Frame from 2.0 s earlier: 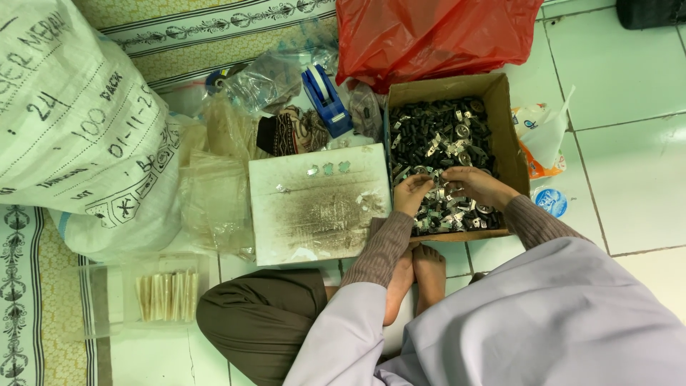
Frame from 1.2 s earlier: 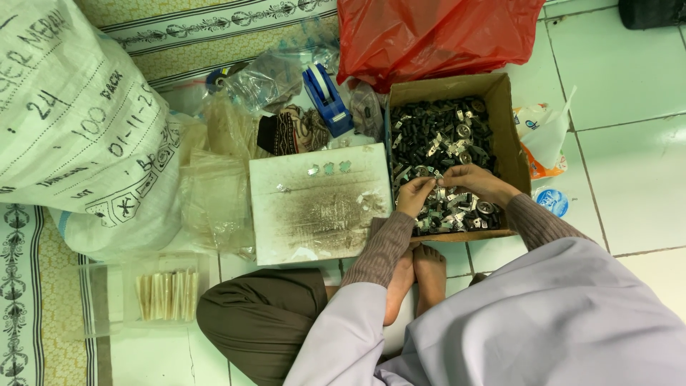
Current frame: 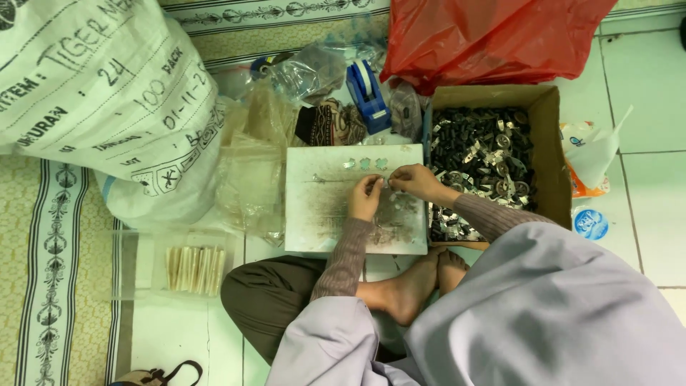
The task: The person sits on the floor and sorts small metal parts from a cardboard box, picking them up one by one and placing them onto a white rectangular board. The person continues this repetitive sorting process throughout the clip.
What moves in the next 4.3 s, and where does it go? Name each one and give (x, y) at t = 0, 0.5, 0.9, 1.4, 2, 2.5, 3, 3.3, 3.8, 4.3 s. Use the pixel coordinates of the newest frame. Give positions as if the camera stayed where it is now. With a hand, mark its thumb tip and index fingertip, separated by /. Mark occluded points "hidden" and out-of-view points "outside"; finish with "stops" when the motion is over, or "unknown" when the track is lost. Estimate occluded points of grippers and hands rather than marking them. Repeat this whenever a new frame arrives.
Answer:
left hand: (381, 179)/(380, 177) (379, 177)/(371, 176) (378, 185)/(374, 177) (378, 188)/(375, 179) (377, 189)/(373, 180) (378, 189)/(375, 180) (458, 226)/(463, 210) (450, 229)/(453, 213) (442, 220)/(444, 206) (463, 202)/(457, 190)
right hand: (387, 183)/(388, 182) (387, 177)/(391, 175) (388, 182)/(393, 179) (387, 183)/(391, 180) (386, 182)/(392, 180) (444, 165)/(449, 159) (478, 239)/(471, 212) (484, 232)/(477, 215) (490, 225)/(485, 219) (477, 196)/(480, 195)

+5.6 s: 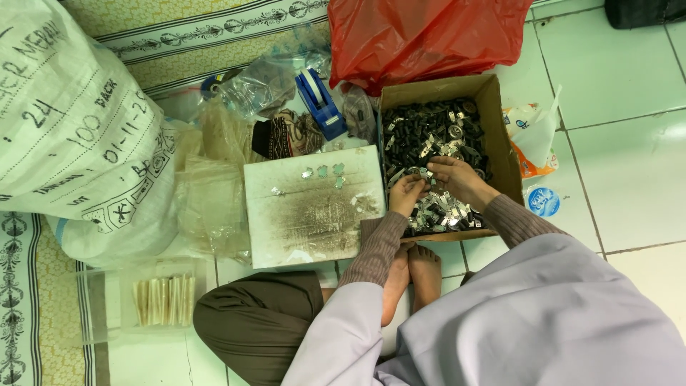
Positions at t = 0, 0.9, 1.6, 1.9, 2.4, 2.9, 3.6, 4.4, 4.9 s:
small shiny metal clip: (427, 175) (420, 173) (325, 188) stops
left hand: (423, 182)/(422, 177) (418, 176)/(418, 173) (323, 190)/(320, 187) (319, 188)/(312, 185) (323, 193)/(317, 189) (320, 191)/(313, 183) (368, 179)/(363, 168) (417, 209)/(414, 208) (420, 206)/(418, 207)
right hand: (425, 166)/(427, 161) (423, 171)/(420, 169) (327, 187)/(325, 183) (324, 184)/(323, 180) (325, 184)/(325, 175) (328, 172)/(332, 168) (428, 172)/(430, 169) (438, 217)/(433, 199) (438, 219)/(434, 208)

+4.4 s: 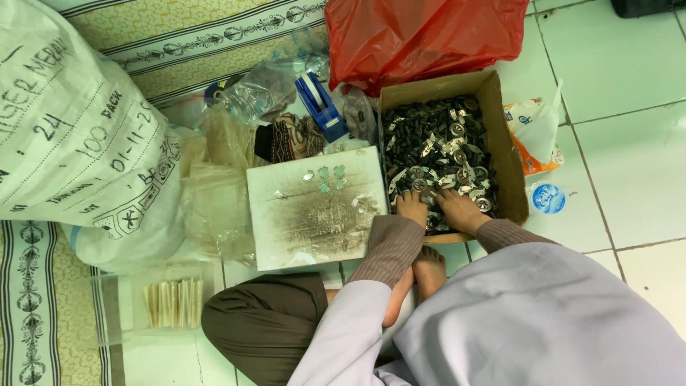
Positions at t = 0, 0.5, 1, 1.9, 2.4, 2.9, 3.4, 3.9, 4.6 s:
small shiny metal clip: hidden hidden hidden (426, 171) (431, 173) (434, 173) (429, 169) (427, 173) (383, 170)
left hand: (421, 210)/(419, 209) (424, 206)/(423, 208) (434, 230)/(425, 213) (423, 177)/(423, 175) (421, 178)/(424, 176) (420, 178)/(422, 167) (430, 175)/(425, 164) (432, 174)/(426, 170) (376, 178)/(374, 173)
right hand: (443, 217)/(438, 199) (443, 219)/(439, 208) (460, 197)/(460, 189) (445, 163)/(441, 164) (435, 168)/(435, 166) (437, 166)/(434, 169) (434, 166)/(433, 164) (429, 169)/(429, 167) (378, 171)/(375, 168)

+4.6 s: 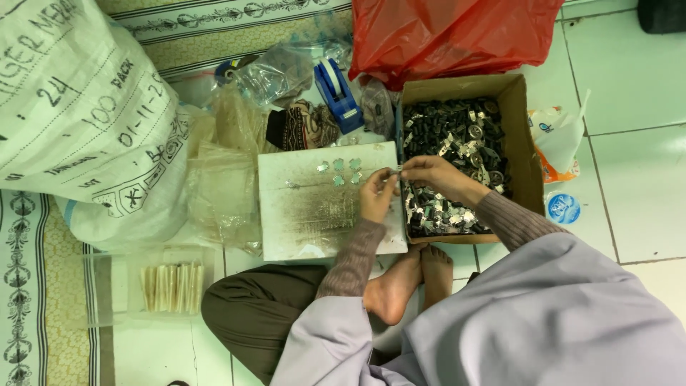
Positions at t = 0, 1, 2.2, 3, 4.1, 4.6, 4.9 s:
small shiny metal clip: (397, 172) (325, 185) hidden (324, 180) stops
left hand: (395, 181)/(393, 175) (324, 190)/(313, 182) (327, 188)/(320, 180) (435, 219)/(442, 206) (434, 217)/(432, 218) (432, 224)/(431, 211) (450, 218)/(447, 204)
right hand: (400, 174)/(395, 171) (342, 208)/(334, 191) (395, 158)/(400, 139) (463, 223)/(457, 203) (470, 192)/(468, 185) (475, 186)/(477, 174) (478, 182)/(485, 174)

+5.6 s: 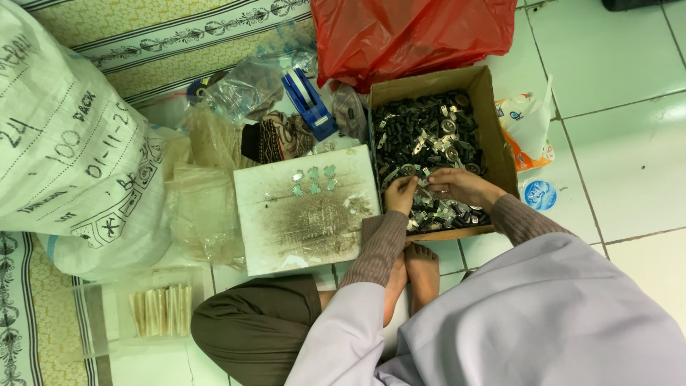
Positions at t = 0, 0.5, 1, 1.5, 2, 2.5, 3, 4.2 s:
small shiny metal clip: (423, 181) (427, 173) (429, 178) (427, 169) (425, 171) (349, 192) (331, 195) (333, 195)
left hand: (417, 177)/(414, 177) (422, 175)/(421, 174) (428, 179)/(429, 178) (428, 178)/(421, 166) (425, 177)/(422, 173) (346, 196)/(342, 194) (329, 203)/(320, 197) (325, 200)/(319, 202)
right hand: (425, 178)/(425, 179) (433, 178)/(431, 173) (429, 180)/(425, 175) (433, 168)/(427, 167) (425, 169)/(424, 172) (352, 192)/(349, 190) (332, 193)/(335, 189) (336, 193)/(338, 188)

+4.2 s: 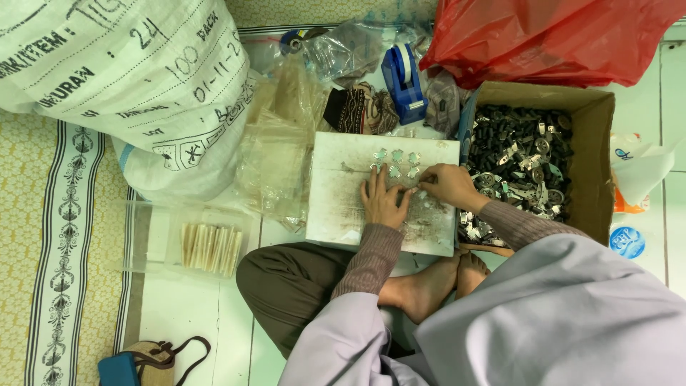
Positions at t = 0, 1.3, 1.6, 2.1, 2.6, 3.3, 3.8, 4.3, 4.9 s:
left hand: (410, 191)/(401, 190) (407, 192)/(402, 189) (408, 193)/(402, 189) (409, 191)/(402, 189) (403, 188)/(398, 180) (498, 219)/(499, 205) (474, 226)/(475, 216) (468, 220)/(471, 216) (498, 210)/(495, 197)
right hand: (420, 186)/(421, 182) (420, 186)/(420, 181) (418, 186)/(418, 183) (418, 186)/(423, 183) (429, 174)/(434, 172) (507, 233)/(506, 215) (502, 230)/(501, 213) (517, 229)/(515, 219) (523, 194)/(523, 196)

